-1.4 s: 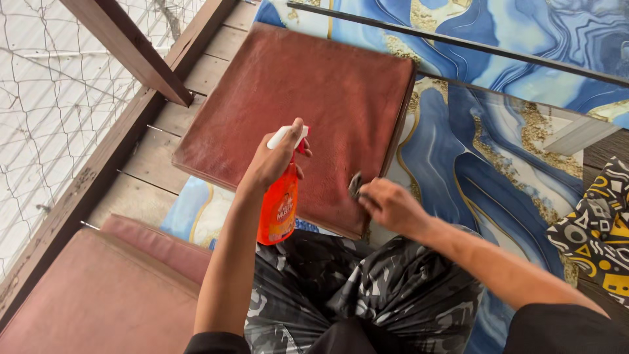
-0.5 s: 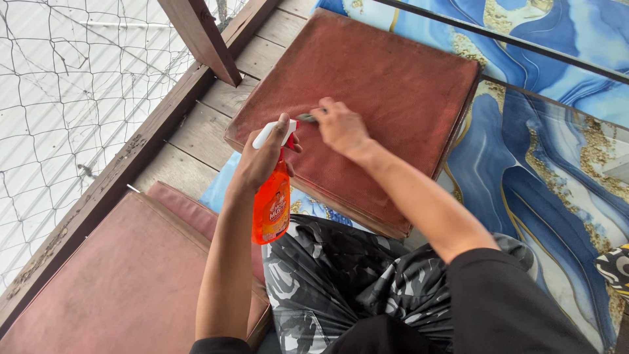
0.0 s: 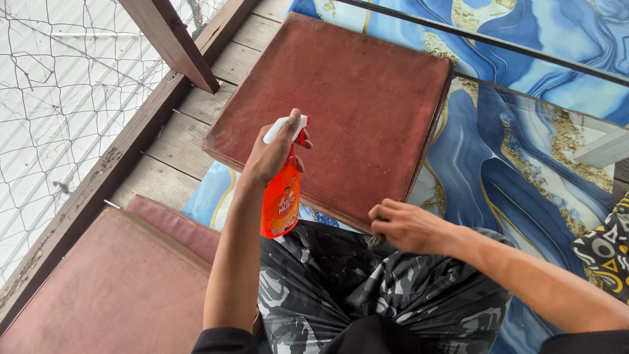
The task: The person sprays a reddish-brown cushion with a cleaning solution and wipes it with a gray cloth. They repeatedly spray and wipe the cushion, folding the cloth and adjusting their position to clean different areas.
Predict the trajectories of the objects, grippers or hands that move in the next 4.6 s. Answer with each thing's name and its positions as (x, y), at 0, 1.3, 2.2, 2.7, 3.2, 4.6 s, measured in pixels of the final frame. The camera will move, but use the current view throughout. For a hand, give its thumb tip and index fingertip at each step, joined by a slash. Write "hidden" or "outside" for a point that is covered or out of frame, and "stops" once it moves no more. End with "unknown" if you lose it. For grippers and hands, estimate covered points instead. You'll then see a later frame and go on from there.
orange spray bottle: (282, 187) (259, 185) (203, 129) (204, 134) (226, 160) (220, 186)
gray cloth: (377, 238) (357, 202) (311, 22) (278, 74) (239, 136) (222, 129)
left hand: (294, 110)/(307, 136) (254, 113)/(274, 135) (190, 74)/(211, 97) (189, 80)/(212, 98) (209, 102)/(231, 119) (194, 123)/(219, 138)
right hand: (388, 235)/(378, 232) (372, 202)/(362, 196) (318, 22)/(317, 19) (248, 94)/(240, 80) (244, 132)/(239, 131) (233, 126)/(219, 123)

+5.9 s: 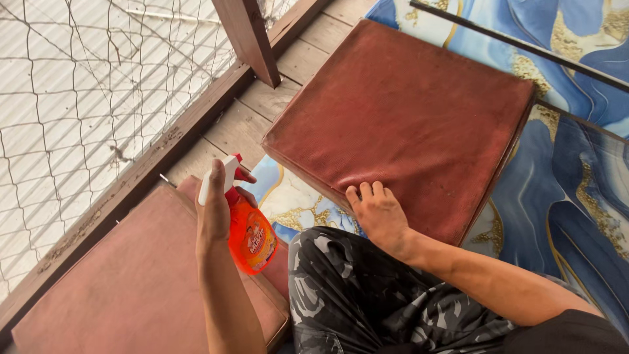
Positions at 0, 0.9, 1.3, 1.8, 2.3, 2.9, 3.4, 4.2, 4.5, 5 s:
orange spray bottle: (247, 224) (281, 221) (334, 208) (328, 189) (328, 188) (343, 207) (363, 296) (334, 305) (254, 353) (254, 315)
gray cloth: hidden (339, 195) (462, 239) (389, 47) (502, 81) (415, 214) (389, 291) (314, 330) (289, 343) (280, 304)
faded reddish-brown square cushion: (138, 290) (138, 290) (138, 290) (138, 290) (138, 290) (138, 290) (138, 290) (138, 290) (138, 290) (157, 319)
left hand: (214, 161)/(242, 162) (262, 157)/(285, 160) (326, 141)/(342, 147) (306, 141)/(316, 145) (304, 139)/(316, 140) (335, 150)/(345, 154) (385, 255)/(365, 231) outside/(320, 266) outside/(192, 314) outside
right hand: (360, 211)/(354, 188) (360, 209)/(352, 198) (485, 244)/(480, 233) (408, 47)/(400, 38) (520, 88)/(515, 79) (422, 236)/(423, 233) (374, 311)/(373, 257) (325, 301)/(324, 262) (244, 320)/(239, 300) (245, 276)/(243, 278)

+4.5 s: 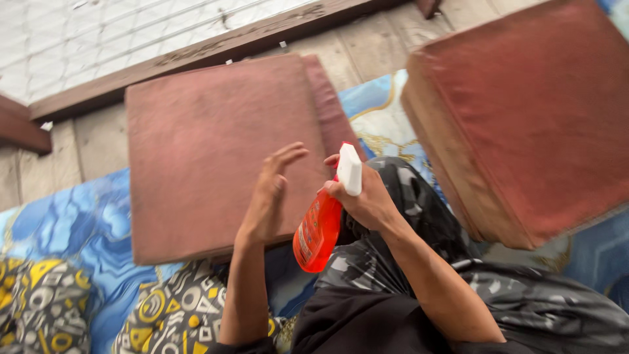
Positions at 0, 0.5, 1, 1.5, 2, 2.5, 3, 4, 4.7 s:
orange spray bottle: (324, 216) (311, 198) (325, 192) (517, 235) (604, 255) (570, 262) (592, 248) (400, 195) (392, 206)
gray cloth: (358, 226) (338, 202) (359, 204) (564, 273) outside (592, 304) (570, 286) (529, 253) (536, 244)
faded reddish-brown square cushion: (221, 155) (231, 155) (212, 121) (418, 48) (550, 110) (545, 117) (610, 107) stops
left hand: (281, 177)/(301, 152) (147, 174)/(123, 188) (123, 156)/(116, 159) outside (518, 35)/outside (509, 35)/outside (541, 286)/(620, 200) (415, 190)/(423, 167) (383, 166)/(402, 164)
right hand: (334, 185)/(332, 170) (324, 162)/(318, 164) (352, 156)/(342, 152) (602, 223)/(586, 197) outside outside (604, 248)/outside (523, 230)/(515, 210) (540, 206)/(524, 190)

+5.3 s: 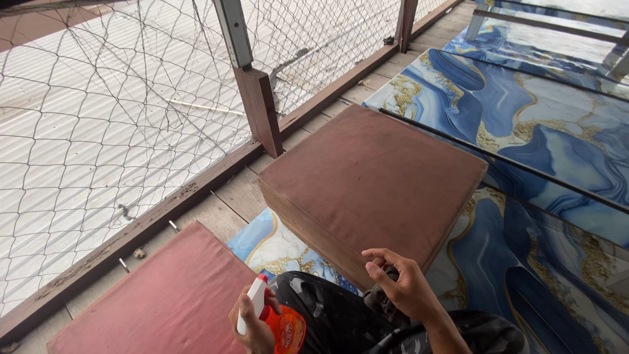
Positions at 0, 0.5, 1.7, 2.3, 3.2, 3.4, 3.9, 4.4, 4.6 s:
orange spray bottle: (278, 323) (267, 321) (263, 323) (281, 328) (278, 274) (271, 232) (254, 219) (215, 222) (229, 206)
gray cloth: (383, 297) (387, 304) (383, 310) (402, 317) (424, 317) (422, 313) stops
left hand: (239, 294)/(267, 284) (230, 296)/(255, 284) (231, 301)/(256, 287) (247, 305)/(277, 295) (284, 234)/(295, 249) (298, 192)/(295, 210) (272, 164)/(278, 183) (220, 163)/(228, 189) (238, 147)/(244, 168)
right hand: (368, 266)/(362, 257) (371, 272)/(365, 266) (371, 277)/(364, 271) (393, 281)/(384, 276) (413, 278)/(403, 272) (407, 273)/(398, 267) stops

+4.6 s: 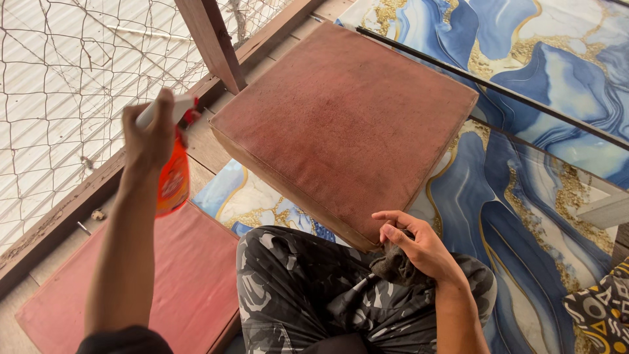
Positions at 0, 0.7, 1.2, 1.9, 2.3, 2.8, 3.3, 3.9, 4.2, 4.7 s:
orange spray bottle: (173, 167) (286, 104) (361, 138) (343, 246) (244, 234) (179, 158) (237, 106) (299, 50) (327, 67) (364, 95)
gray cloth: (396, 263) (413, 276) (424, 289) (420, 302) (399, 299) (395, 287) (399, 272) (428, 275) (434, 281) (437, 300)
left hand: (167, 90)/(185, 117) (317, 44)/(311, 68) (402, 65)/(384, 99) (362, 159)/(353, 185) (281, 155)/(276, 182) (196, 94)/(201, 122) (263, 59)/(261, 86) outside/(306, 29) (352, 11)/(349, 40) (406, 54)/(379, 71)
right hand: (384, 227)/(373, 220) (401, 237)/(388, 228) (415, 250)/(400, 239) (408, 264)/(394, 250) (383, 263)/(371, 250) (378, 249)/(367, 241) (383, 236)/(370, 230) (421, 238)/(404, 232) (426, 241)/(408, 235) (429, 260)/(410, 250)

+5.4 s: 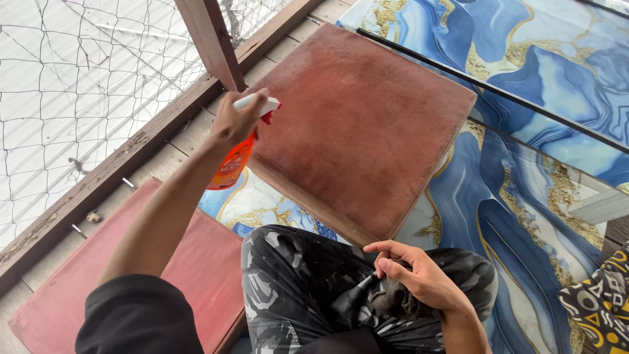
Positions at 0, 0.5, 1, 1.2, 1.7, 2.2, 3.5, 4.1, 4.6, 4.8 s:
orange spray bottle: (237, 152) (228, 202) (233, 214) (240, 211) stops
gray cloth: (397, 295) (368, 250) (364, 188) (362, 187) (388, 180) (445, 183) (375, 64) (332, 55) (335, 59) (334, 63)
left hand: (265, 92)/(270, 111) (205, 178)/(213, 173) (240, 211)/(216, 192) (232, 225)/(211, 197) (340, 209)/(331, 177) (405, 200)/(417, 141) (318, 24)/(318, 5) (270, 59)/(293, 53) (276, 75)/(289, 73) (281, 80)/(288, 87)
right hand: (379, 262)/(366, 254) (381, 238)/(354, 212) (371, 172)/(371, 164) (373, 165)/(374, 162) (381, 140)/(383, 138) (438, 142)/(431, 131) (452, 10)/(449, 3) (370, 81)/(360, 80) (381, 87)/(372, 86) (384, 91)/(375, 90)

